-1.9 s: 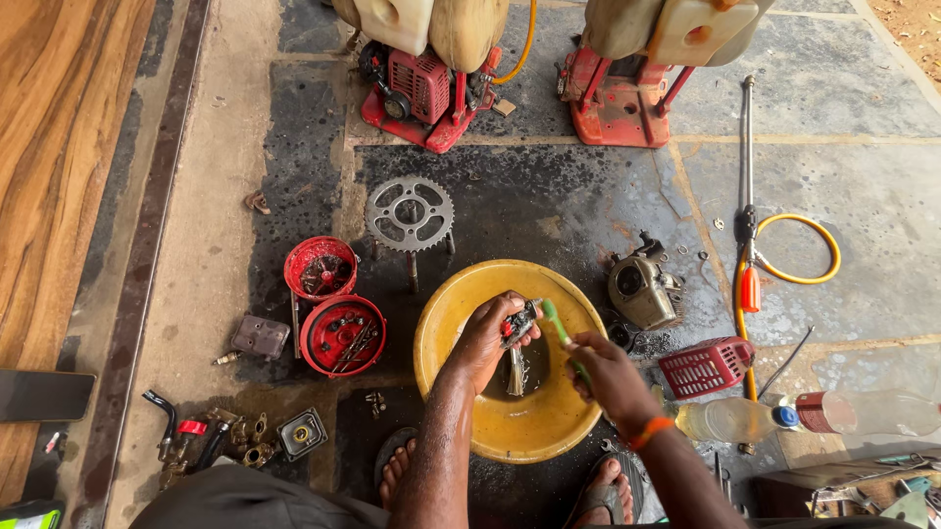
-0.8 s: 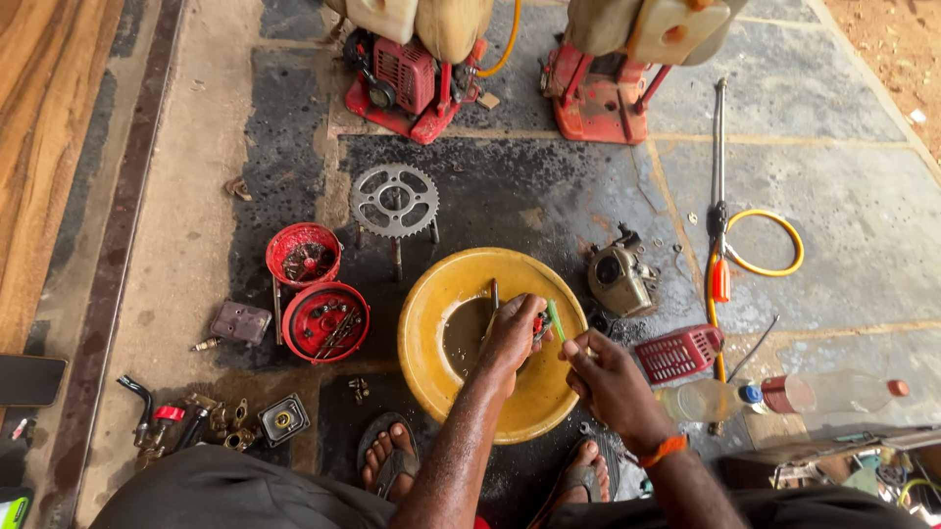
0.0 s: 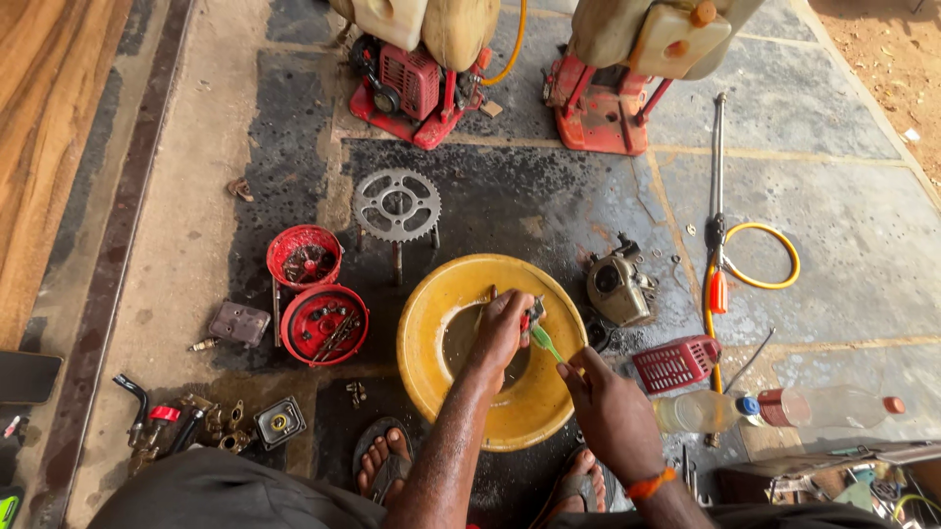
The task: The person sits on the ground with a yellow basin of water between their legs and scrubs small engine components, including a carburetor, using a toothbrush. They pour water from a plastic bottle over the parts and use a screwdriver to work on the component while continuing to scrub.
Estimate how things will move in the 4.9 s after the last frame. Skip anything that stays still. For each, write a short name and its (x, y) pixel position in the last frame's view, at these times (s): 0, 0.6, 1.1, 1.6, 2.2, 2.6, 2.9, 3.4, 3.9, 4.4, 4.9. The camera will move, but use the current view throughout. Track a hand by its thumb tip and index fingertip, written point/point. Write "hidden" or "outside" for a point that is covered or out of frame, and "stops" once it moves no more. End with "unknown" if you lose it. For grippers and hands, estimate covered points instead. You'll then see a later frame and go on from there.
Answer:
small metal carburetor with red lever: (531, 316) (519, 317) (504, 308) (519, 312) (515, 314) (522, 319) (500, 315) (492, 310) (491, 308) (522, 319) (531, 331)
green toothbrush: (551, 350) (522, 367) (521, 359) (537, 348) (534, 354) (530, 343) (525, 360) (538, 360) (509, 382) (540, 350) (541, 360)
left hand: (529, 295)/(538, 312) (516, 300)/(532, 314) (493, 266)/(513, 303) (504, 282)/(524, 302) (501, 288)/(522, 309) (497, 281)/(520, 304) (461, 277)/(509, 310) (441, 275)/(494, 302) (444, 267)/(503, 302) (495, 279)/(518, 314) (507, 288)/(524, 320)
right hand: (563, 369)/(576, 369) (521, 374)/(528, 379) (520, 364)/(522, 375) (542, 378)/(548, 376) (544, 378)/(550, 373) (539, 377)/(546, 368) (534, 383)/(542, 375) (548, 379)/(553, 375) (514, 384)/(514, 387) (554, 379)/(555, 379) (552, 383)/(555, 381)

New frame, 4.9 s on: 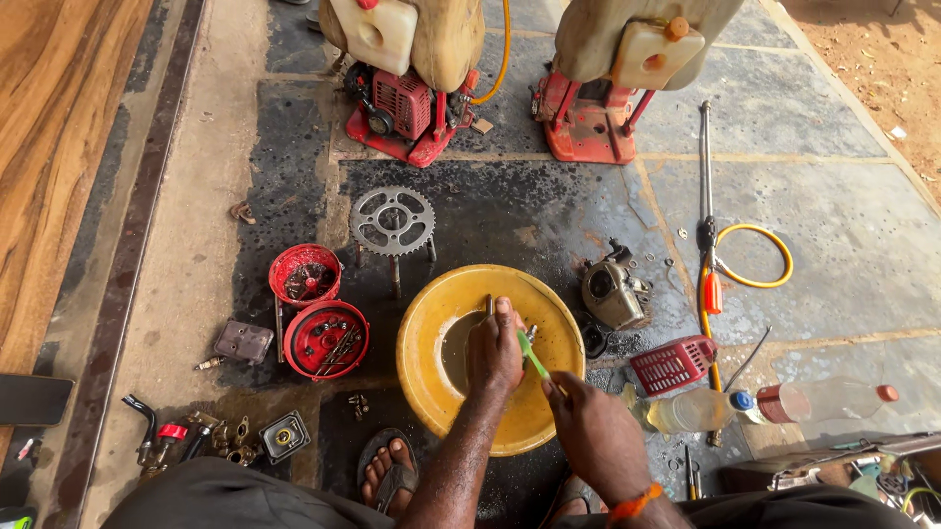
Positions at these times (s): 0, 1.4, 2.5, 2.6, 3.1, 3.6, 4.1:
small metal carburetor with red lever: (526, 335) (526, 340) (522, 343) (520, 349) (521, 347) (506, 336) (518, 320)
green toothbrush: (537, 363) (539, 358) (534, 361) (521, 380) (529, 375) (563, 374) (577, 344)
left hand: (500, 294)/(520, 326) (499, 290)/(518, 340) (497, 296)/(516, 341) (496, 299)/(515, 342) (495, 297)/(513, 340) (473, 281)/(511, 324) (541, 323)/(525, 304)
right hand: (548, 385)/(552, 384) (551, 389)/(561, 370) (549, 393)/(559, 377) (527, 403)/(517, 410) (536, 390)/(541, 382) (571, 379)/(550, 395) (585, 363)/(572, 359)

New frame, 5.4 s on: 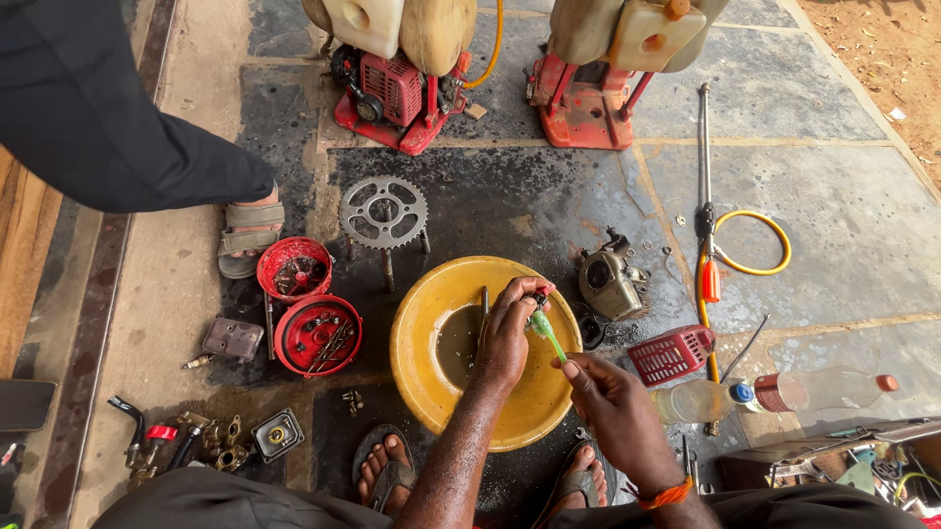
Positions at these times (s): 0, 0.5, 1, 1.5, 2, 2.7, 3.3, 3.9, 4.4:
small metal carburetor with red lever: (538, 303) (542, 303) (542, 307) (541, 307) (534, 306) (529, 306) (501, 306) (515, 306) (521, 319)
green toothbrush: (554, 342) (558, 362) (554, 361) (545, 351) (546, 350) (543, 358) (521, 363) (549, 336) (550, 338)
left hand: (525, 301)/(547, 287) (530, 301)/(549, 291) (529, 303)/(550, 292) (530, 304)/(550, 292) (528, 305)/(543, 290) (520, 305)/(539, 297) (489, 287)/(522, 284) (503, 276)/(520, 272) (537, 300)/(524, 306)
right hand: (568, 363)/(551, 366) (564, 371)/(542, 375) (571, 369)/(542, 378) (556, 374)/(535, 384) (551, 369)/(556, 360) (551, 362)/(526, 376) (522, 372)/(527, 367) (559, 356)/(544, 366) (550, 360)/(557, 372)

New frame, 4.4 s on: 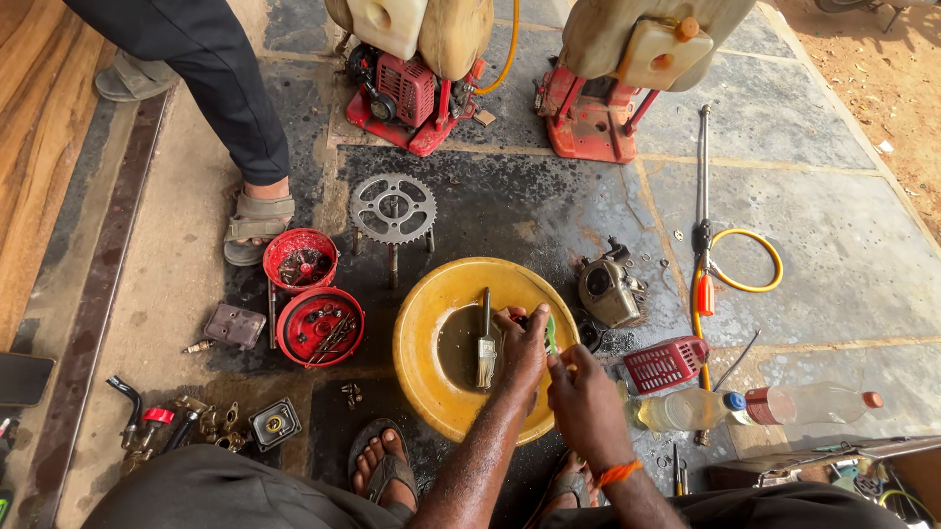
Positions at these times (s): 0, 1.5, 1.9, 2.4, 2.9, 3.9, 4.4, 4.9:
small metal carburetor with red lever: (523, 320) (526, 324) (529, 336) (533, 349) (515, 326) (519, 331) (510, 328) (532, 342)
green toothbrush: (551, 339) (547, 346) (537, 352) (535, 357) (525, 356) (542, 353) (565, 354) (554, 352)
left hand: (541, 302)/(527, 307) (537, 310)/(534, 317) (527, 317)/(528, 323) (527, 318)/(527, 325) (503, 295)/(502, 280) (476, 284)/(534, 313) (472, 273)/(526, 317) (499, 282)/(546, 341)
right hand: (551, 361)/(557, 374) (548, 367)/(553, 378) (541, 375)/(548, 389) (534, 375)/(538, 391) (518, 355)/(521, 365) (556, 367)/(566, 368) (587, 371)/(587, 371) (578, 368)/(584, 365)

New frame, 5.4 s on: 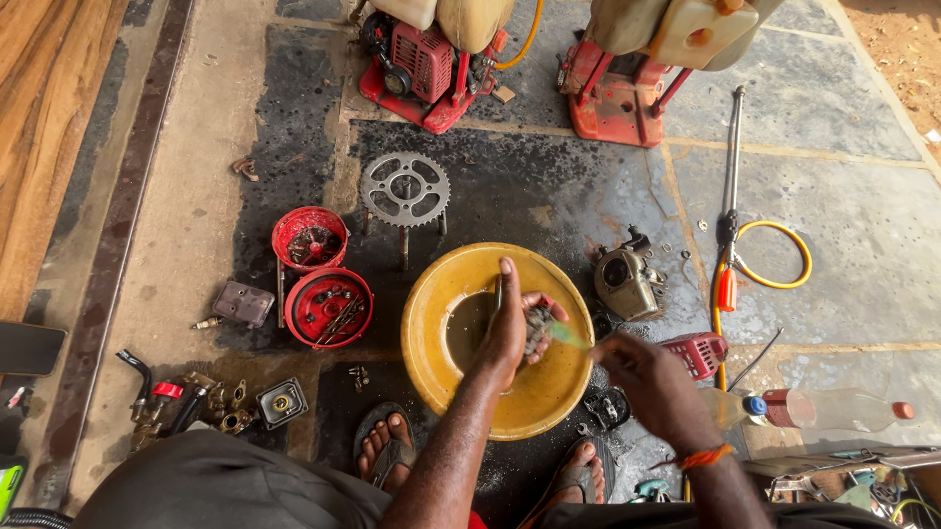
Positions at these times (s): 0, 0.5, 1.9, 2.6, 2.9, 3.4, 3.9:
small metal carburetor with red lever: (535, 328) (507, 320) (541, 319) (540, 327) (538, 325) (537, 321) (545, 323)
green toothbrush: (573, 339) (525, 350) (554, 350) (552, 349) (551, 358) (550, 356) (561, 341)
left hand: (502, 266)/(555, 320) (470, 255)/(538, 303) (518, 267)/(548, 304) (522, 277)/(544, 310) stops
right hand: (599, 354)/(606, 355) (531, 353)/(535, 345) (559, 368)/(547, 386) (557, 364)/(550, 385) (558, 370)/(549, 389) (560, 373)/(553, 391) (561, 369)/(558, 387)

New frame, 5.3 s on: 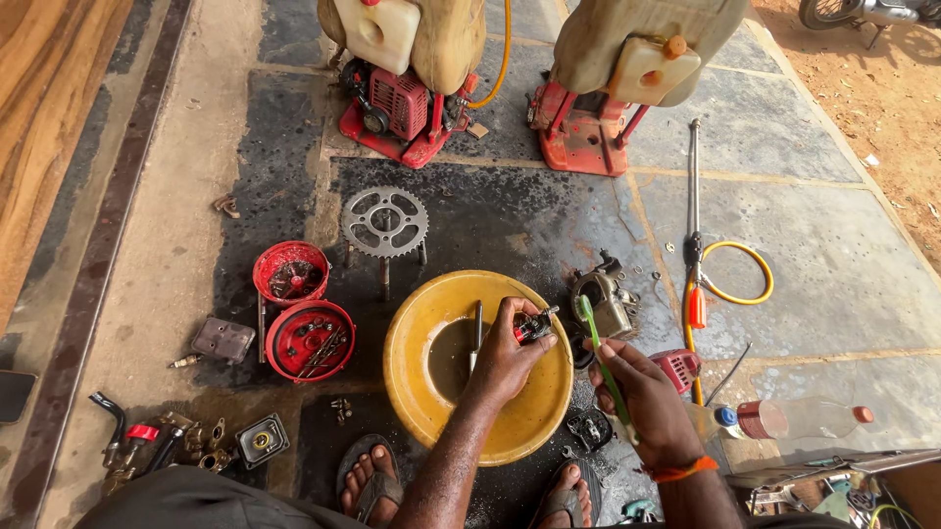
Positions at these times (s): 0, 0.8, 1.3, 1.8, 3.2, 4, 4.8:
small metal carburetor with red lever: (532, 326) (538, 325) (549, 328) (547, 334) (546, 343) (492, 310) (520, 323)
green toothbrush: (604, 367) (558, 380) (567, 345) (560, 352) (559, 350) (501, 401) (536, 350)
left hand: (555, 337)/(536, 312) (551, 340)/(536, 304) (561, 347)/(539, 308) (553, 357)/(536, 314) (550, 363)/(534, 325) (512, 318)/(498, 292) (525, 342)/(524, 308)
right hand: (608, 348)/(586, 348) (564, 382)/(549, 393) (569, 375)/(563, 391) (565, 375)/(558, 393) (553, 379)/(554, 396) (506, 399)/(505, 399) (548, 377)/(553, 371)

